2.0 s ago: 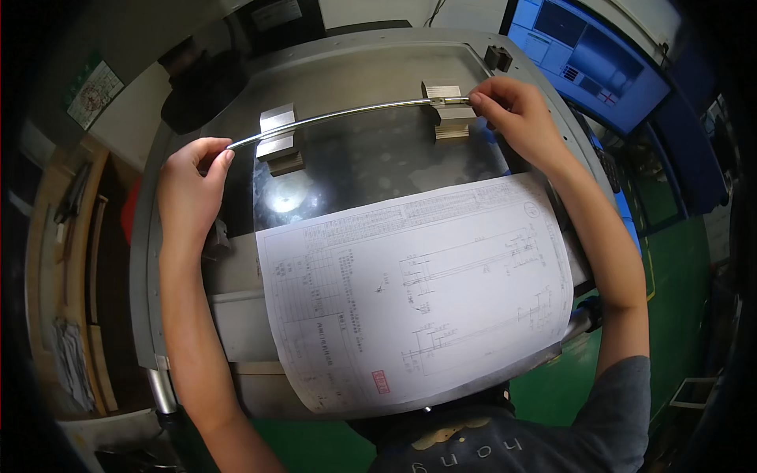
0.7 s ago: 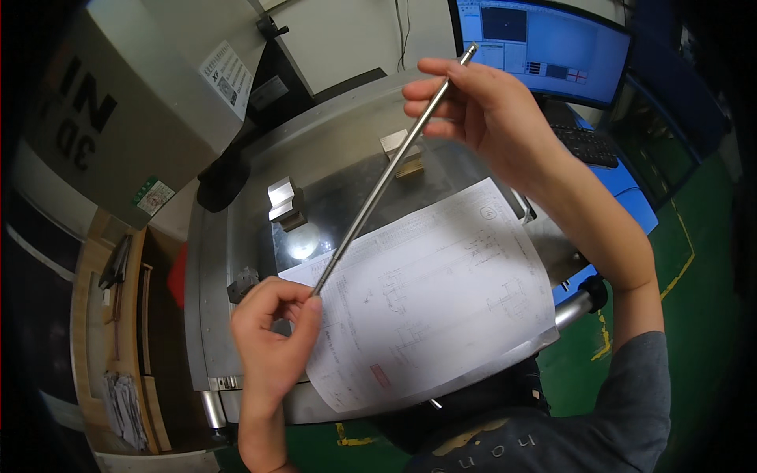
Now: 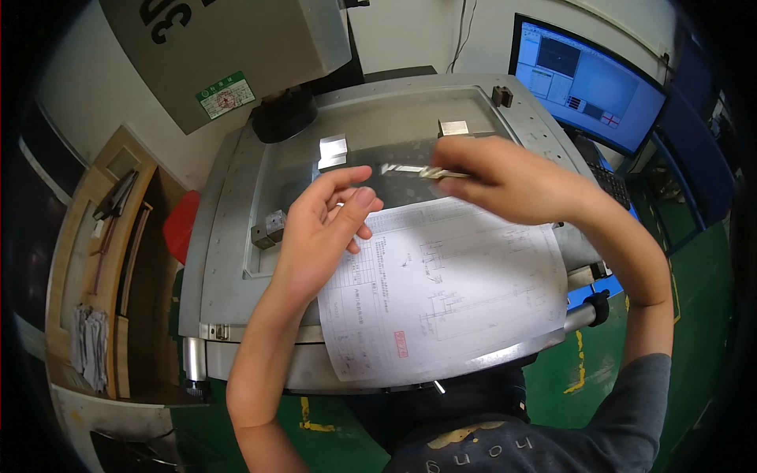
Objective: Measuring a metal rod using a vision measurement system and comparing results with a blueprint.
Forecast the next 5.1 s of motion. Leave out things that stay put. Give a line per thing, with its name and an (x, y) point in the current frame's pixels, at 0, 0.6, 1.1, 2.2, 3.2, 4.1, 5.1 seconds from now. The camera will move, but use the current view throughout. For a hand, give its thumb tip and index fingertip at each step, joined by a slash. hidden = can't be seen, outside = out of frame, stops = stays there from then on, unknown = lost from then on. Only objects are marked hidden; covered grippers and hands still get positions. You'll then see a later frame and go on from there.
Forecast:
thin metal rod: (433, 173) (381, 141) stops
left hand: (371, 193)/(371, 184) (295, 159)/(298, 163) (301, 157)/(301, 162) (296, 164)/(294, 167) (214, 155)/(207, 150) (206, 317)/(212, 341) (202, 392)/(180, 385)
right hand: (449, 186)/(450, 174) (458, 137)/(468, 135) (476, 125)/(478, 127) (477, 124)/(475, 127) (501, 73)/(500, 98) (469, 115)/(476, 123) (562, 86)/(554, 91)

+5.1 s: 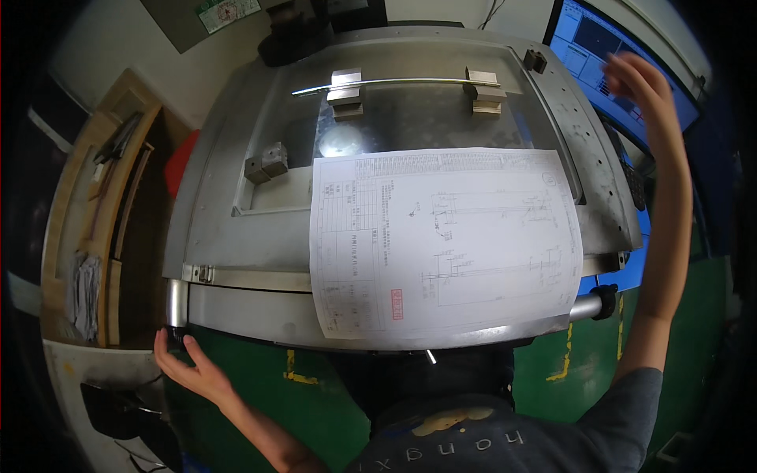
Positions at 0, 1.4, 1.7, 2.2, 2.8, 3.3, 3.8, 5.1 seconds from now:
left hand: (183, 338)/(162, 331) (182, 352)/(172, 345) (177, 339)/(167, 333) (173, 340)/(157, 332) (168, 349)/(156, 342) (173, 348)/(171, 344) (171, 341)/(176, 338) (168, 338)/(165, 335)
right hand: (616, 64)/(604, 67) (627, 278)/(616, 293) (630, 293)/(617, 302) (595, 299)/(583, 301) (598, 283)/(589, 299) (595, 293)/(587, 300) (607, 290)/(594, 296) (616, 303)/(600, 310)

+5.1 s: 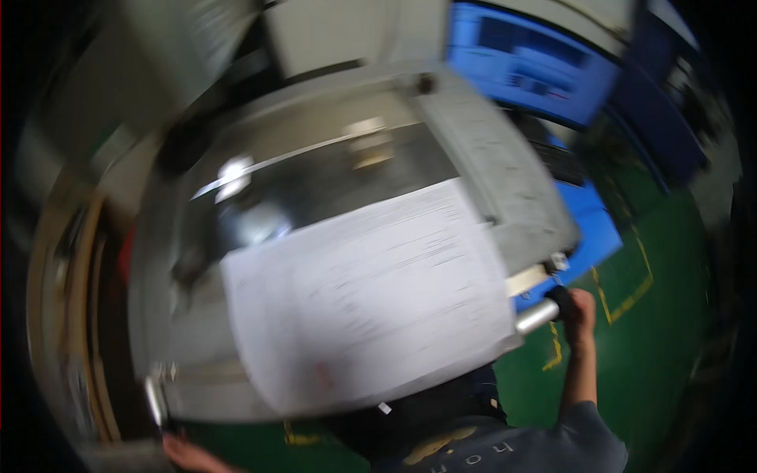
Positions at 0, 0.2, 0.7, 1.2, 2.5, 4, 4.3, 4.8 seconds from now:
thin metal rod: (302, 150) (302, 150) (302, 150) (302, 150) (299, 158) (310, 153) (315, 153) (351, 142)
black ridged adjustment knob: (561, 304) (574, 296) (548, 309) (566, 298) (542, 307) (537, 306) (535, 305) (534, 312)
left hand: (164, 434)/(161, 432) (170, 434)/(169, 429) (163, 436)/(169, 430) (125, 353)/(119, 338) (194, 193)/(199, 194) (192, 198)/(196, 193) (181, 194)/(184, 186) (132, 373)/(124, 367)
right hand: (575, 294)/(561, 306) (583, 273)/(564, 287) (569, 305)/(557, 321) (569, 279)/(558, 290) (559, 283)/(551, 295) (552, 279)/(544, 300) (554, 280)/(544, 288) (557, 300)/(540, 294)

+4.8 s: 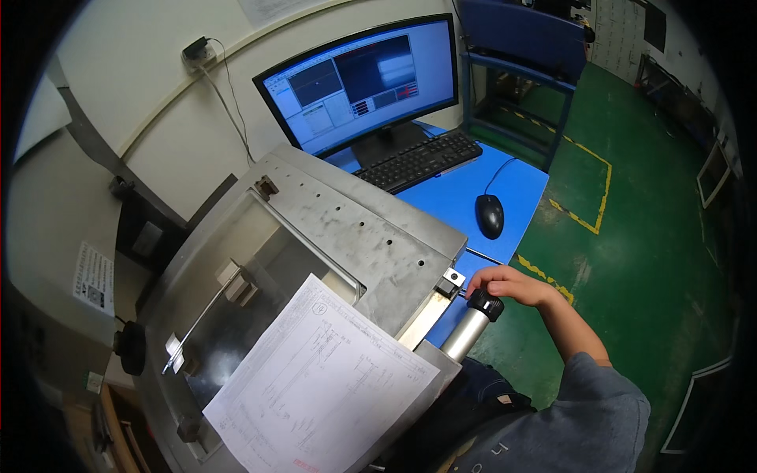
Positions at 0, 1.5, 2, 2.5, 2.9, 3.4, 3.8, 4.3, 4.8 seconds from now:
right hand: (485, 293)/(468, 295) (496, 318)/(467, 296) (495, 318)/(467, 295) (496, 318)/(468, 296) (497, 316)/(468, 289) (470, 217)/(478, 193) stops

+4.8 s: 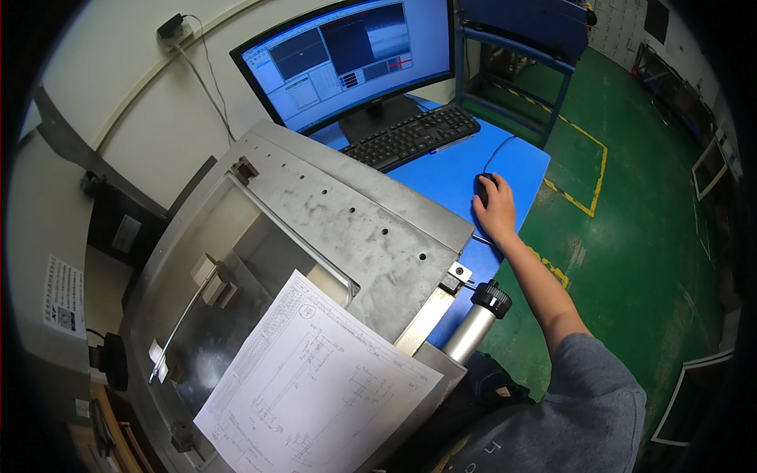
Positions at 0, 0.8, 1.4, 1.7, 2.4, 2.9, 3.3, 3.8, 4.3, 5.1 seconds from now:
right hand: (478, 198)/(485, 178) (491, 286)/(487, 293) (537, 296)/(530, 282) (497, 282)/(496, 292) (502, 288)/(495, 286) (507, 291)/(501, 290) (503, 282)/(496, 277) (498, 290)/(488, 284) (511, 300)/(481, 285) (508, 303)/(480, 286)

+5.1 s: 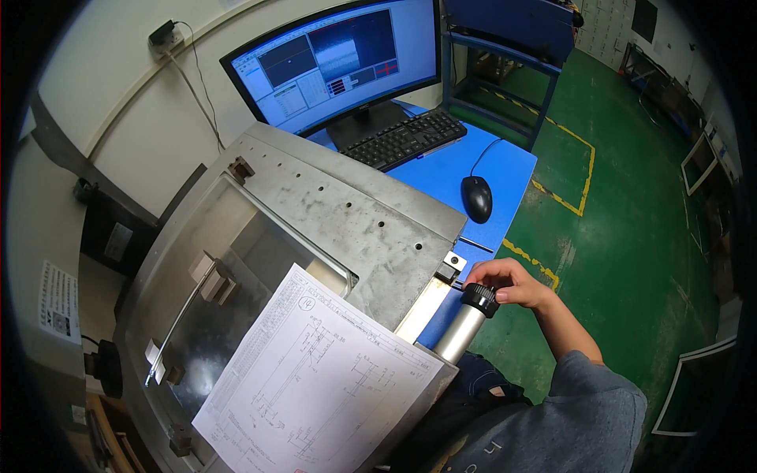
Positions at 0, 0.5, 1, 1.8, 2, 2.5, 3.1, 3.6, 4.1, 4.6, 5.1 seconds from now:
right hand: (498, 299)/(470, 284) (499, 300)/(470, 285) (499, 300)/(470, 284) (479, 212)/(477, 198) (461, 206)/(467, 178) (469, 203)/(472, 181) (469, 204)/(472, 182) (468, 204)/(471, 182) (477, 193)/(484, 174) (477, 271)/(496, 285) (498, 286)/(509, 283)

